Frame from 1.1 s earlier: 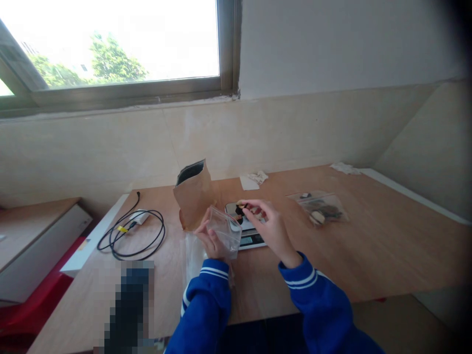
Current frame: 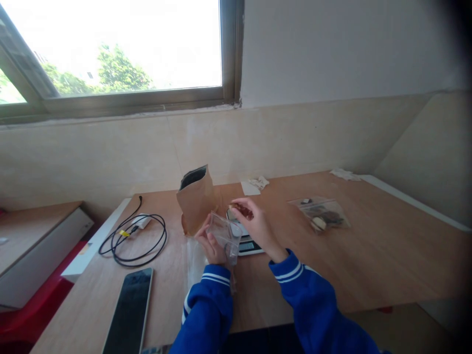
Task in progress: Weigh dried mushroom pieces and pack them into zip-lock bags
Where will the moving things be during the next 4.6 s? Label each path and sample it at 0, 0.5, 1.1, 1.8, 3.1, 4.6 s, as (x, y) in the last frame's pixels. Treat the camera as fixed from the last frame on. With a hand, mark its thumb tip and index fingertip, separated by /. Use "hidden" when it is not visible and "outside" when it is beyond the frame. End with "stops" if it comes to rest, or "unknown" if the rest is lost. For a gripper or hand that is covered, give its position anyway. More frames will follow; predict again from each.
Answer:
bunch of dried mushroom pieces: (246, 215) (245, 214) (247, 212) (233, 227) (223, 238) (225, 242)
right hand: (234, 211)/(231, 203) (240, 219)/(238, 208) (242, 214)/(243, 206) (223, 216)/(218, 218) (220, 208)/(217, 211) (234, 222)/(234, 214)

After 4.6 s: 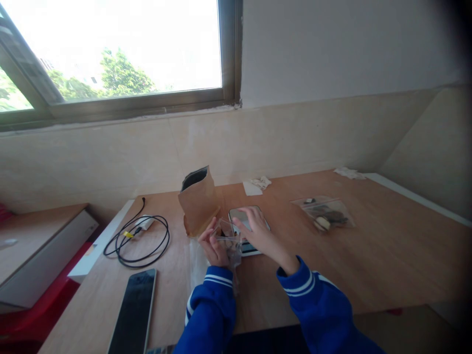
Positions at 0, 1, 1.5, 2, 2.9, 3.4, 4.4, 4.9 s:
clear zip-lock bag: (228, 246) (240, 247) (242, 250) (241, 250) (270, 251) stops
bunch of dried mushroom pieces: (227, 243) (240, 250) (245, 255) (242, 257) (272, 256) stops
left hand: (212, 239)/(213, 233) (212, 232)/(215, 227) (217, 231)/(217, 233) (214, 233)/(214, 235) (243, 238)/(241, 237) (240, 238)/(239, 239) stops
right hand: (235, 222)/(236, 215) (253, 238)/(246, 233) (258, 239)/(255, 247) (251, 256)/(252, 249) (300, 240)/(290, 236) (303, 243)/(296, 242) stops

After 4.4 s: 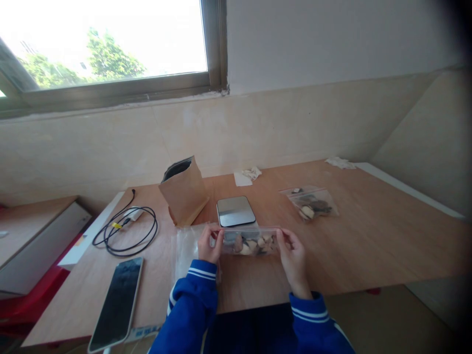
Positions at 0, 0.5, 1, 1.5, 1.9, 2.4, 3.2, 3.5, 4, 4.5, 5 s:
bunch of dried mushroom pieces: (251, 245) (251, 244) (251, 246) (249, 246) (249, 247) (248, 247) (249, 249) (248, 250) (247, 250) stops
left hand: (222, 232)/(222, 232) (222, 231)/(225, 230) (222, 232)/(224, 231) (225, 233)/(222, 233) (225, 232)/(222, 234) (225, 233)/(222, 231) (229, 236)/(227, 238) (228, 236)/(227, 238) (227, 236)/(226, 236) (230, 236)/(229, 236) (231, 237)/(229, 238)
right hand: (279, 233)/(276, 232) (281, 232)/(276, 231) (280, 233)/(276, 231) (274, 235)/(272, 233) (275, 236)/(274, 233) (272, 235)/(271, 232) (271, 236)/(270, 234) (271, 236)/(270, 234) (269, 237)/(268, 234) (265, 237)/(262, 235) (264, 237)/(263, 235)

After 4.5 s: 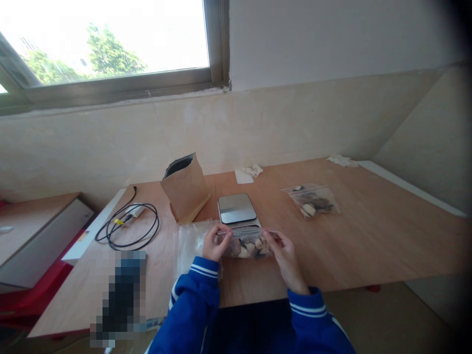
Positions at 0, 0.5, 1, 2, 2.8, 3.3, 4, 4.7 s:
left hand: (231, 233)/(230, 233) (232, 234)/(230, 235) (234, 235)/(231, 231) (234, 235)/(231, 237) (238, 237)/(235, 237) (237, 237)/(236, 238) stops
right hand: (266, 234)/(263, 231) (265, 234)/(264, 232) (261, 235)/(260, 229) (259, 237)/(258, 235) (258, 238)/(255, 234) (256, 239)/(255, 239) (256, 238)/(255, 236) (254, 240)/(252, 238)

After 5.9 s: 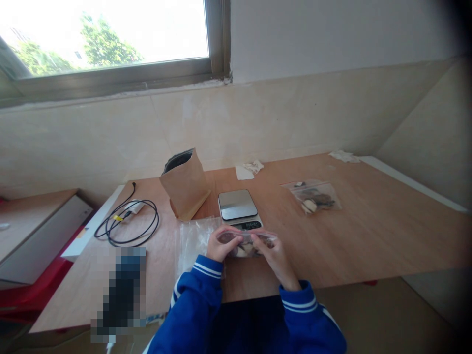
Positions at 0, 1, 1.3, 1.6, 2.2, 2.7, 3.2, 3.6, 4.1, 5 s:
clear zip-lock bag: (246, 244) (244, 244) (245, 244) (244, 244) (246, 245) (247, 245) (247, 244) (247, 242) (252, 242) (321, 218)
bunch of dried mushroom pieces: (246, 249) (243, 250) (244, 250) (244, 249) (245, 249) (246, 249) (247, 248) (248, 247) (253, 245) (323, 223)
left hand: (243, 238)/(239, 234) (242, 238)/(238, 236) (243, 238)/(240, 235) (242, 239)/(239, 238) (241, 237)/(236, 241) (241, 237)/(235, 242) (226, 227)/(239, 231) (230, 228)/(239, 228) (228, 228)/(232, 234) (207, 222)/(220, 222)
right hand: (252, 236)/(248, 235) (247, 237)/(245, 237) (247, 237)/(245, 235) (246, 238)/(245, 238) (248, 236)/(245, 239) (258, 231)/(247, 237) (272, 228)/(250, 235) (273, 228)/(254, 233) (285, 225)/(263, 234) (357, 195)/(343, 205)

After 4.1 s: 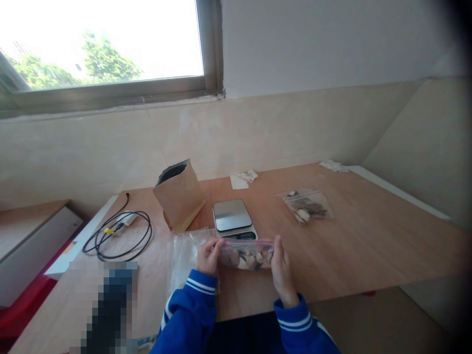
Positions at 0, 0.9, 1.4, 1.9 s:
clear zip-lock bag: (246, 255) (315, 228) (314, 226) (321, 224)
bunch of dried mushroom pieces: (248, 259) (317, 233) (314, 230) (322, 226)
left hand: (223, 240)/(227, 246) (202, 235)/(215, 234) (193, 221)/(158, 214) (182, 220)/(174, 211)
right hand: (279, 237)/(258, 246) (347, 205)/(336, 215) (305, 224)/(318, 216) (281, 224)/(284, 208)

